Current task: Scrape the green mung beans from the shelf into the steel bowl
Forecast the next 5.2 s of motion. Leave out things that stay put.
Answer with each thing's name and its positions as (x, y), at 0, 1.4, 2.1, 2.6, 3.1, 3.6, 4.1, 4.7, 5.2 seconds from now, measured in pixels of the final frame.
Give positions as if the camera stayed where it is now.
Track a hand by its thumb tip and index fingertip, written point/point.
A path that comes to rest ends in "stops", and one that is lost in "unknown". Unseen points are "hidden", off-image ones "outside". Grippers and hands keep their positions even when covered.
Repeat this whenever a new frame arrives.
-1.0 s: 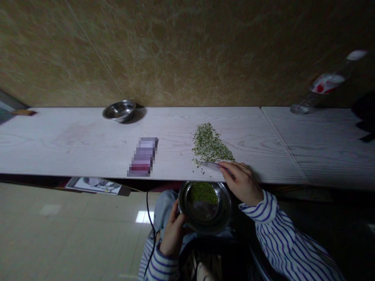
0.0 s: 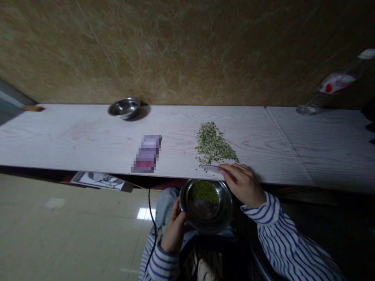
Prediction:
large steel bowl: (206, 205) (205, 202) (203, 200) (201, 200) (197, 199) (203, 202) (199, 200) (210, 201) (212, 202)
clear plastic scraper: (212, 169) (213, 168) (211, 167) (208, 168) (198, 177) (219, 168) (202, 158) (220, 148) (223, 147)
pile of green mung beans: (214, 145) (214, 145) (213, 144) (214, 145) (213, 146) (214, 144) (214, 144) (211, 138) (213, 141)
left hand: (189, 206)/(183, 194) (188, 206)/(182, 193) (186, 206)/(180, 191) (184, 205)/(178, 190) (181, 206)/(176, 191) (186, 204)/(180, 190) (183, 205)/(177, 191) (193, 200)/(186, 188) (195, 201)/(187, 189)
right hand: (224, 170)/(218, 167) (224, 173)/(217, 167) (221, 171)/(216, 166) (219, 172)/(214, 167) (210, 180)/(203, 178) (229, 171)/(225, 164) (209, 162)/(204, 156) (229, 153)/(224, 146) (232, 152)/(227, 147)

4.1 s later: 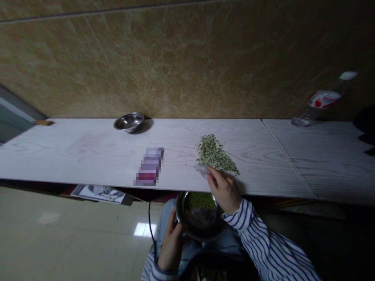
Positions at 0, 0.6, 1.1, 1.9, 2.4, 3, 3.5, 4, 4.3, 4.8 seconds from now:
large steel bowl: (200, 214) (212, 215) (213, 215) (213, 215) (212, 215) (211, 215) (211, 215) (213, 215) (211, 215) (203, 212)
clear plastic scraper: (202, 170) (220, 160) (222, 159) (215, 167) (212, 173) (208, 178) (220, 181) (217, 187) (209, 185) (199, 191)
left hand: (184, 219)/(179, 204) (194, 213)/(187, 201) (197, 215)/(189, 202) (198, 214)/(189, 201) (196, 215)/(189, 201) (194, 216)/(187, 203) (194, 218)/(187, 203) (197, 219)/(189, 203) (196, 218)/(188, 202) (188, 216)/(182, 201)
right hand: (209, 174)/(205, 168) (228, 165)/(223, 158) (231, 163)/(226, 159) (226, 171)/(220, 167) (224, 179)/(218, 175) (220, 182)/(213, 179) (232, 187)/(226, 182) (229, 195)/(223, 190) (221, 190)/(214, 186) (213, 198)/(206, 194)

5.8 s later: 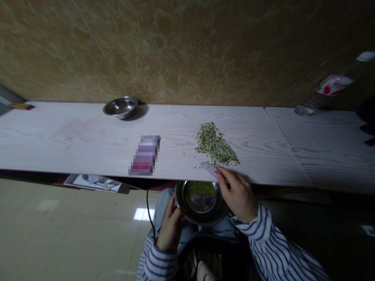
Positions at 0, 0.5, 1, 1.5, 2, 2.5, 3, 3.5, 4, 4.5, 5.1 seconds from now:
large steel bowl: (201, 201) (199, 200) (194, 200) (190, 197) (186, 196) (184, 197) (188, 200) (205, 207) (212, 203) stops
clear plastic scraper: (210, 168) (209, 171) (200, 165) (199, 159) (190, 159) (186, 167) (183, 184) (226, 175) (222, 157) (220, 161) (219, 161)
left hand: (184, 205)/(178, 190) (183, 207)/(177, 190) (179, 205)/(175, 189) (175, 202)/(170, 186) (169, 202)/(165, 186) (167, 204)/(163, 188) (173, 207)/(167, 190) (187, 212)/(181, 195) (194, 205)/(187, 191) unknown
right hand: (220, 175)/(215, 169) (219, 178)/(214, 171) (209, 171)/(205, 165) (207, 164)/(202, 158) (200, 164)/(194, 159) (196, 170)/(189, 167) (196, 187)/(188, 185) (237, 181)/(231, 174) (233, 161)/(228, 154) (232, 163)/(224, 157) (231, 163)/(223, 158)

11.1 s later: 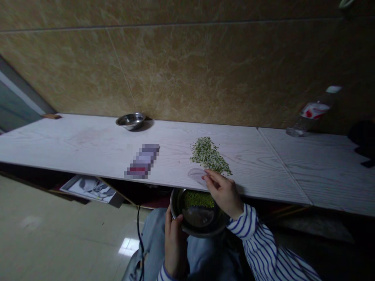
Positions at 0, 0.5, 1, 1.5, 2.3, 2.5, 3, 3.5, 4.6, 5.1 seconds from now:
large steel bowl: (199, 212) (200, 211) (203, 211) (205, 209) (209, 213) (207, 213) (203, 212) hidden (205, 211) (204, 210)
clear plastic scraper: (197, 175) (212, 163) (219, 147) (209, 138) (208, 150) (209, 150) (207, 154) (204, 158) (203, 162) (201, 167)
left hand: (179, 213)/(178, 200) (180, 209)/(177, 197) (185, 209)/(179, 197) (186, 205)/(178, 196) (189, 209)/(183, 198) (188, 208)/(179, 198) (184, 209)/(175, 198) unknown
right hand: (208, 177)/(203, 171) (220, 164)/(215, 160) (225, 150)/(222, 147) (218, 139)/(215, 137) (216, 151)/(214, 149) (216, 153)/(214, 151) (215, 156)/(213, 155) (213, 158)/(211, 157) (214, 164)/(210, 162) (211, 169)/(206, 168)

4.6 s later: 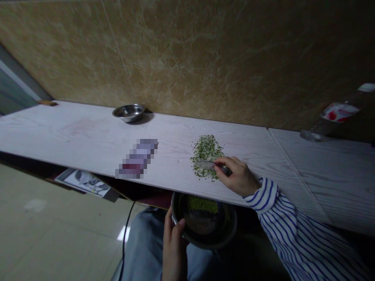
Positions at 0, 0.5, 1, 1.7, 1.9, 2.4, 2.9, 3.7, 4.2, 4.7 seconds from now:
clear plastic scraper: (206, 165) (203, 171) (211, 175) (209, 176) (207, 178) (211, 182) (200, 191) (204, 179) stops
right hand: (218, 167)/(213, 165) (214, 173)/(209, 171) (223, 179)/(219, 175) (222, 181)/(218, 178) (220, 181)/(216, 178) (223, 186)/(217, 182) (216, 195)/(209, 192) (217, 183)/(211, 179) stops

